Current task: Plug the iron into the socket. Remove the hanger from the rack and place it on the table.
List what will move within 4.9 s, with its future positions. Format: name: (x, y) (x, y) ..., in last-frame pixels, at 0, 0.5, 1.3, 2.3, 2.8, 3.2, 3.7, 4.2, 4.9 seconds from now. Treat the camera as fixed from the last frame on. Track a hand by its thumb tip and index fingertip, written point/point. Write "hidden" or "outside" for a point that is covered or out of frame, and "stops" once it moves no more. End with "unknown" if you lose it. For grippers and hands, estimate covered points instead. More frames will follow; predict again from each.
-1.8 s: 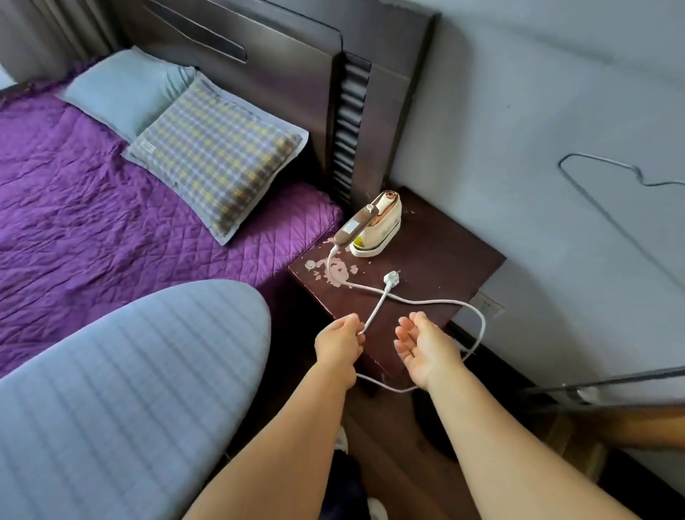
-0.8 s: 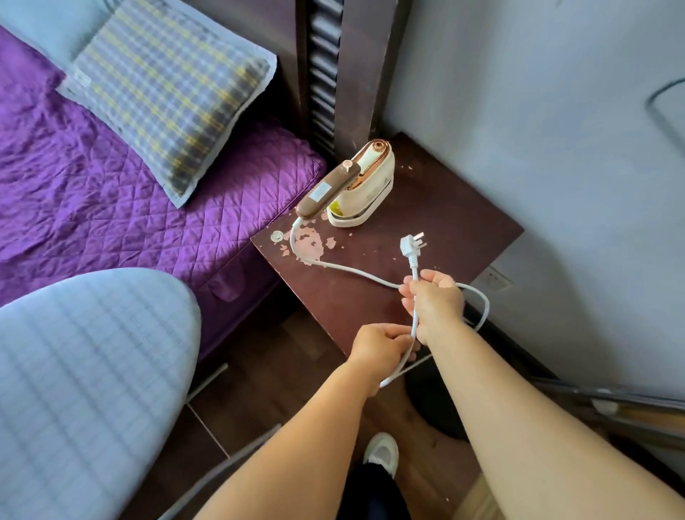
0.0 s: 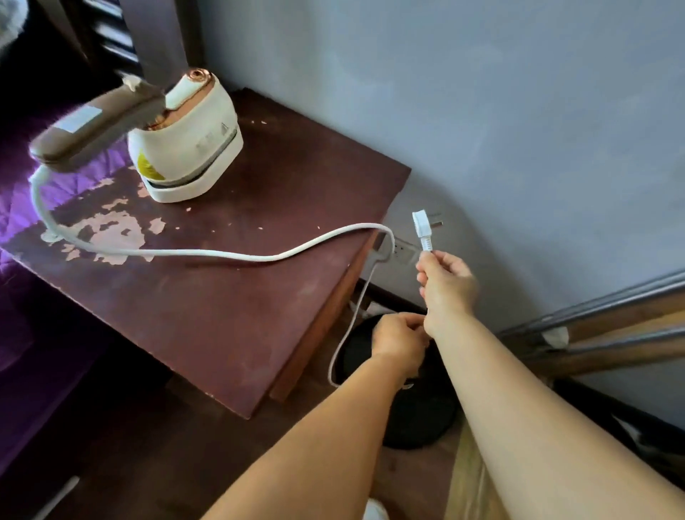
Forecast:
white power plug with cord: (422, 223) (411, 248) (405, 255) (392, 262) (392, 260) (392, 260) (392, 258) stops
left hand: (426, 329)/(438, 330) (404, 311)/(408, 314) (373, 293)/(374, 290) (367, 288)/(367, 277) (369, 287)/(370, 278) (369, 286)/(371, 279) (368, 286)/(372, 282) (387, 285)/(394, 292) (401, 298)/(422, 328)
right hand: (424, 254)/(426, 252) (410, 262)/(416, 261) (397, 256)/(406, 257) (385, 259)/(396, 263) (393, 258)/(395, 267) (393, 255)/(396, 269) (392, 254)/(398, 264) (428, 271)/(419, 282) (551, 342)/(500, 372)

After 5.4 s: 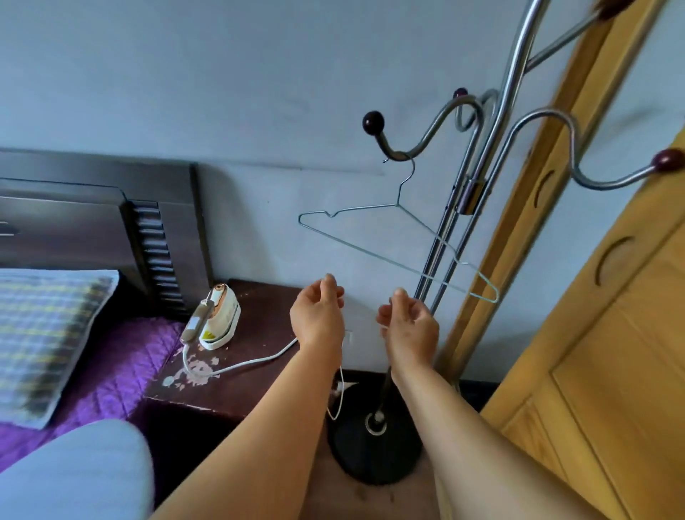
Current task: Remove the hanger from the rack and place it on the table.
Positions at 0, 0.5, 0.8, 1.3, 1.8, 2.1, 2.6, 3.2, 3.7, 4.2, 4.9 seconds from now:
pale green wire hanger: (396, 238) (396, 238) (392, 235) (394, 228) (207, 313) outside hidden hidden hidden hidden hidden
left hand: (329, 276)/(340, 287) (364, 222)/(369, 222) (363, 222)/(373, 221) (364, 245)/(359, 246) (184, 380)/(194, 376) outside unknown
right hand: (398, 289)/(388, 302) (446, 230)/(457, 219) (433, 239)/(428, 240) (451, 227)/(442, 241) (290, 329)/(288, 350) outside unknown

